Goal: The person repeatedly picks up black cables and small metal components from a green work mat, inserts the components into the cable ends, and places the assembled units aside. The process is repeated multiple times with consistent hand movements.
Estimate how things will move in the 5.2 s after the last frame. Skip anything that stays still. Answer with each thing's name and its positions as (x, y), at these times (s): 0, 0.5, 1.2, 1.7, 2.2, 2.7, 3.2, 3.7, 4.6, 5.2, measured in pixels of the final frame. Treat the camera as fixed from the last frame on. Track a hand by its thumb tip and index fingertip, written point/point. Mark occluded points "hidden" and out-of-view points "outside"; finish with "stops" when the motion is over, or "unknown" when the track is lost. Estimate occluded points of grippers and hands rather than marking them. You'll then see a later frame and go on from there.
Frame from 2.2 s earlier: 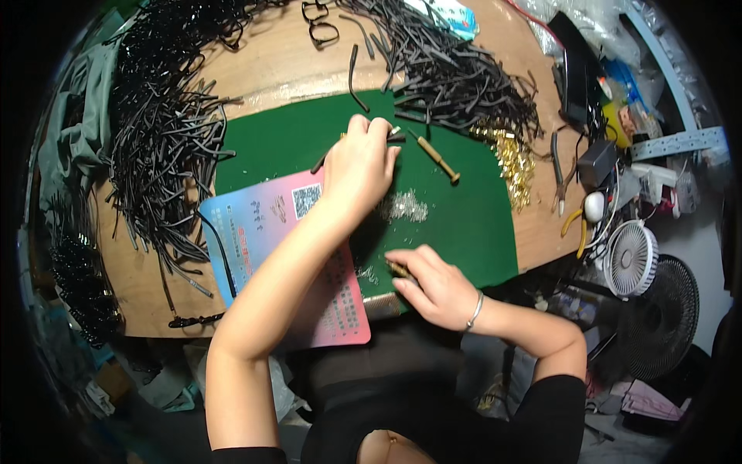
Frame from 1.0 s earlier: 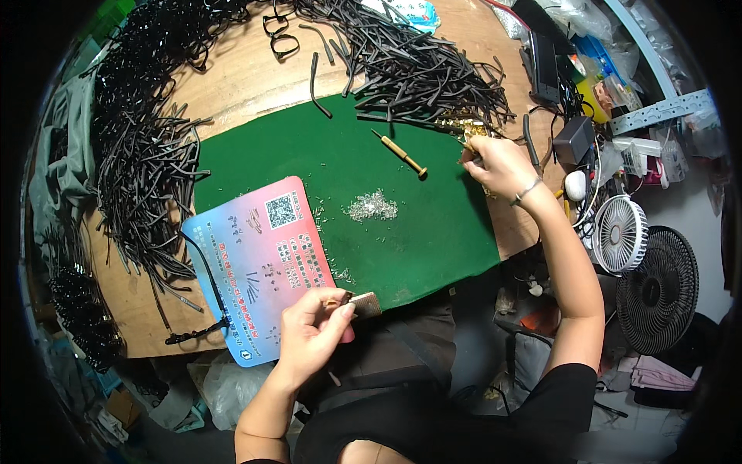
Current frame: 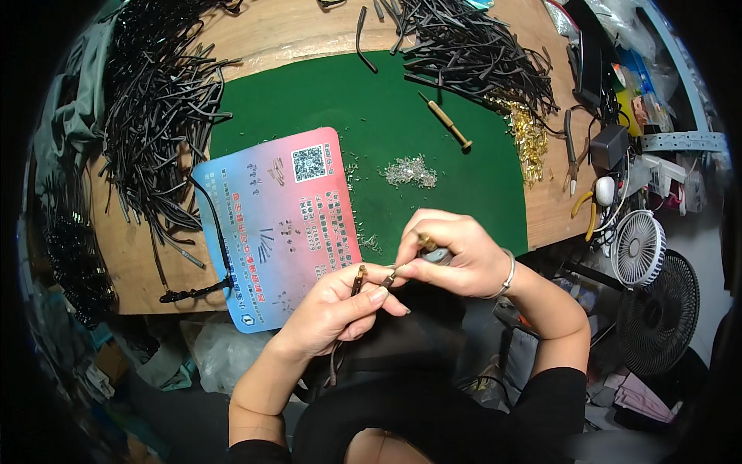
blue-handled brass screwdriver: (432, 249) (414, 266) (449, 229) (445, 227) (376, 265) (372, 263) (382, 251) (317, 63) hidden hidden
black eyeglass front frame: (332, 2) (332, 2) (332, 2) (332, 2) (332, 2) (332, 2) (332, 2) (332, 2) (377, 83) (354, 296)
black eyeglass temple arm: (341, 336) hidden hidden hidden hidden hidden hidden (305, 286) (332, 296) (332, 295)
black eyeglass temple arm: (351, 325) hidden hidden hidden hidden hidden hidden (341, 257) (281, 248) (262, 248)
left hand: (382, 285)/(397, 278) (382, 306)/(399, 285) (351, 266)/(360, 241) (349, 263)/(355, 242) (346, 266)/(351, 238) (345, 268)/(351, 234) (326, 240)/(313, 203) (294, 244)/(306, 204) (315, 238)/(315, 231) (324, 237)/(322, 233)
right hand: (401, 273)/(404, 266) (395, 295)/(395, 274) (435, 242)/(425, 213) (439, 240)/(421, 209) (377, 277)/(367, 258) (374, 264)/(362, 258) (394, 267)/(377, 239) (312, 76)/(326, 70) (359, 90)/(361, 85) (382, 317)/(368, 311)

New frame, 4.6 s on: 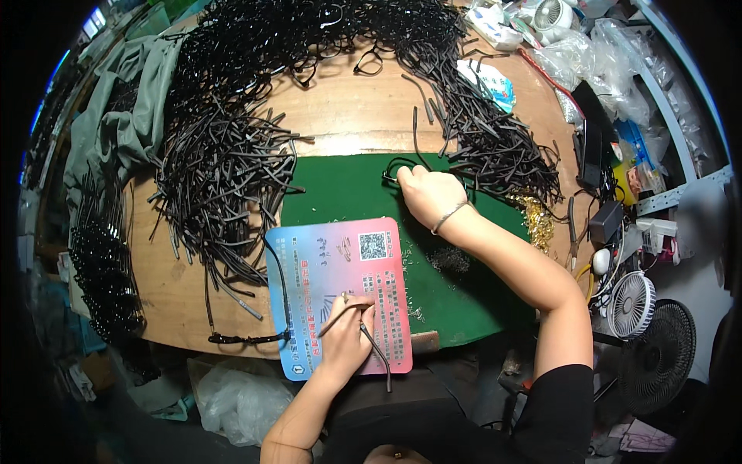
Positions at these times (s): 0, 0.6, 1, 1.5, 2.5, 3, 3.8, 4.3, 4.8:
black eyeglass front frame: (420, 176) (391, 358) (389, 361) (378, 366) (378, 368) (379, 371) (383, 367) (389, 364) (379, 318)
black eyeglass temple arm: (381, 355) (381, 355) (384, 357) (389, 366) (386, 363) (393, 365) (398, 365) (391, 366) (347, 372)
black eyeglass temple arm: (340, 313) (324, 311) (337, 330) (349, 350) (346, 286) (346, 302) (350, 305) (346, 322) (346, 271)
left hand: (370, 308)/(371, 301) (377, 307)/(375, 304) (381, 311)/(379, 306) (381, 319)/(385, 311) (390, 312)/(390, 310) (388, 314)/(390, 310) (389, 313)/(391, 308) (387, 312)/(389, 304) (362, 310)/(365, 286)
right hand: (411, 187)/(413, 182) (418, 374)/(409, 368) (427, 347)/(420, 311) (449, 331)/(434, 309) (424, 337)/(406, 321) (423, 336)/(405, 321) (422, 325)/(416, 310) (426, 330)/(424, 311) (444, 328)/(433, 304)

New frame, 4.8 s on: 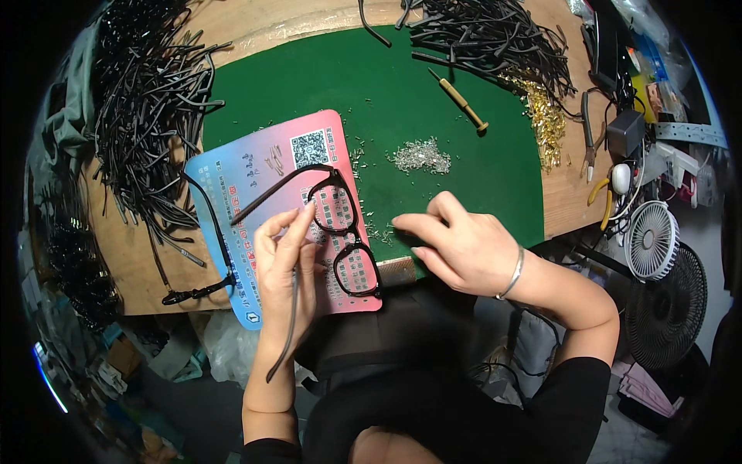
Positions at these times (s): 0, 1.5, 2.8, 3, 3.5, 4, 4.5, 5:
blue-handled brass screwdriver: hidden (427, 265) (410, 265) (408, 241) (405, 243) (403, 241) (478, 181) (539, 130)
black eyeglass front frame: (347, 238) (329, 222) (342, 220) (328, 225) (250, 267) (202, 295) stops
black eyeglass temple arm: (292, 321) (334, 348) (341, 340) (284, 253) (215, 258) (218, 221) stops
black eyeglass temple arm: (277, 187) (239, 161) (270, 142) (243, 106) (144, 275) (151, 266) (158, 259) (158, 259)
black eyeglass temple arm: hidden hidden hidden hidden hidden (191, 262) (105, 197) (278, 276)
left hand: (305, 236)/(306, 203) (367, 285)/(363, 281) (370, 282)/(363, 286) (376, 280)/(376, 273) (245, 300)/(234, 298) (190, 269)/(187, 256) (107, 208)/(105, 193) (283, 272)/(291, 254)
right hand: (422, 252)/(405, 219) (417, 287)/(390, 274) (408, 281)/(388, 264) (414, 263)/(398, 231) (416, 260)/(399, 233) (409, 256)/(397, 232) (474, 188)/(476, 173) (521, 136)/(526, 130)

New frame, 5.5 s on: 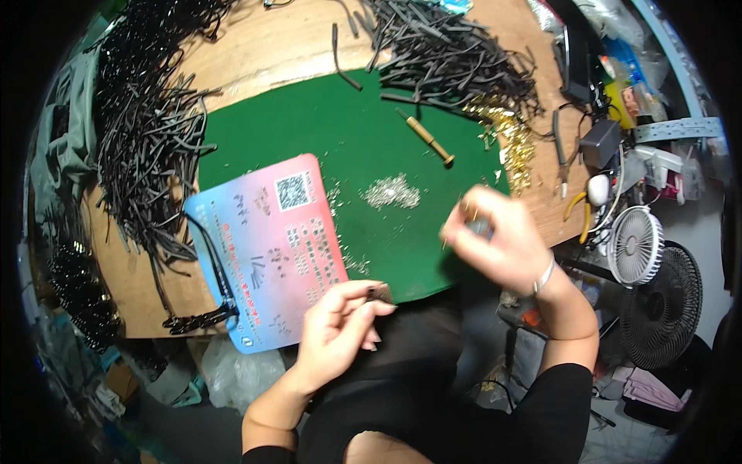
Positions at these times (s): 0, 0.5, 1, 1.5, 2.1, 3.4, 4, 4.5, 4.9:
blue-handled brass screwdriver: (475, 220) (417, 274) (400, 272) (443, 240) (441, 240) (366, 283) (357, 288) (380, 267) (405, 249)
black eyeglass temple arm: (373, 295) (381, 298) (365, 288) (351, 279) (339, 286) (345, 277) (344, 277) (335, 218) hidden
left hand: (368, 306)/(375, 282) (379, 306)/(388, 284) (376, 314)/(389, 294) (348, 287)/(350, 267) (339, 291)/(343, 272) (343, 278)/(343, 258) (342, 278)/(341, 255) (330, 224)/(326, 200) (340, 44)/(321, 35)
right hand: (447, 230)/(452, 221) (386, 285)/(387, 273) (382, 298)/(383, 267) (430, 254)/(416, 227) (432, 256)/(413, 227) (366, 287)/(357, 278) (368, 299)/(364, 278) (382, 286)/(374, 252) (397, 263)/(392, 240)

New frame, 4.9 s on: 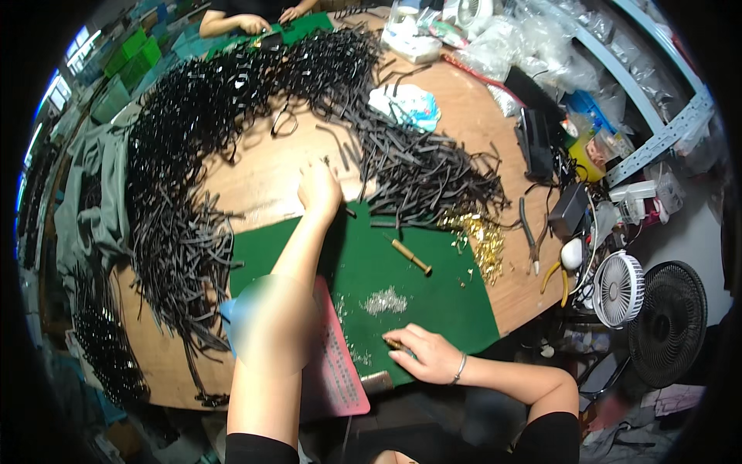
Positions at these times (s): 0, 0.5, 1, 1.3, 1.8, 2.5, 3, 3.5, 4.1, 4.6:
blue-handled brass screwdriver: (395, 345) (436, 327) (479, 287) (390, 361) (393, 373) (423, 337) (419, 338) (359, 377) (362, 371) (361, 356)
black eyeglass temple arm: hidden hidden hidden hidden (335, 424) (336, 397) (337, 379) (336, 381) (340, 377) (305, 357)
black eyeglass temple arm: (337, 193) (348, 426) (344, 377) (341, 425) (342, 422) hidden hidden (340, 366) (341, 366) (302, 345)
left hand: (330, 173)/(314, 164) (329, 346)/(329, 345) (352, 380)/(361, 366) (364, 391)/(372, 379) (368, 401)/(381, 392) (341, 373)/(346, 354) (339, 382)/(342, 363) (341, 379)/(343, 360) (339, 378)/(341, 356) (315, 357)/(312, 335)
right hand: (389, 357)/(385, 339) (431, 334)/(433, 323) (457, 295)/(464, 294) (377, 376)/(378, 370) (380, 393)/(381, 386) (412, 352)/(399, 331) (412, 352)/(396, 330) (370, 388)/(355, 372) (358, 377)/(348, 371) (364, 367)/(352, 344)

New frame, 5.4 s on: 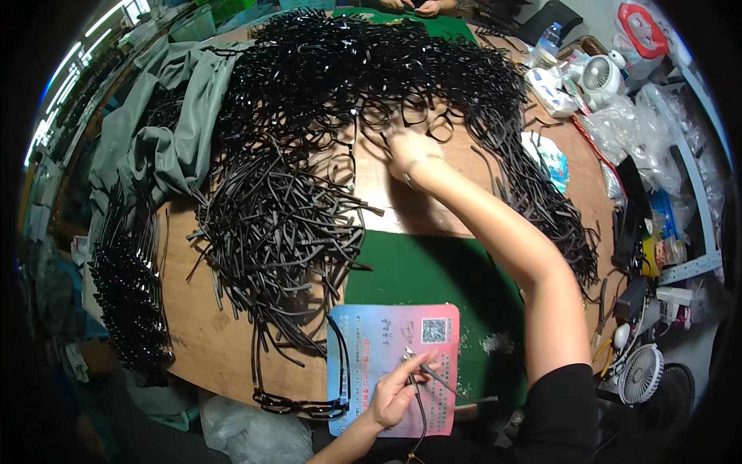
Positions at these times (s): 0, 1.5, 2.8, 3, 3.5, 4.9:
blue-handled brass screwdriver: hidden (458, 423) (485, 379) (484, 379) hidden (495, 379)
black eyeglass temple arm: (422, 414) (424, 419) (433, 434) (437, 433) (428, 433) (395, 432)
black eyeglass temple arm: (454, 392) (369, 392) (394, 421) (399, 420) (388, 388) (397, 351)
black eyeglass front frame: (377, 128) (440, 415) (427, 430) (431, 429) (426, 432) (432, 391)
left hand: (414, 388)/(420, 351) (415, 386)/(412, 382) (417, 399)/(429, 389) (419, 400)/(433, 389) (426, 391)/(432, 384) (405, 392)/(419, 369)
right hand: (398, 160)/(398, 154) (451, 427)/(456, 415) (477, 389)/(470, 368) (476, 390)/(467, 368) (458, 408)/(444, 394) (484, 388)/(478, 371)

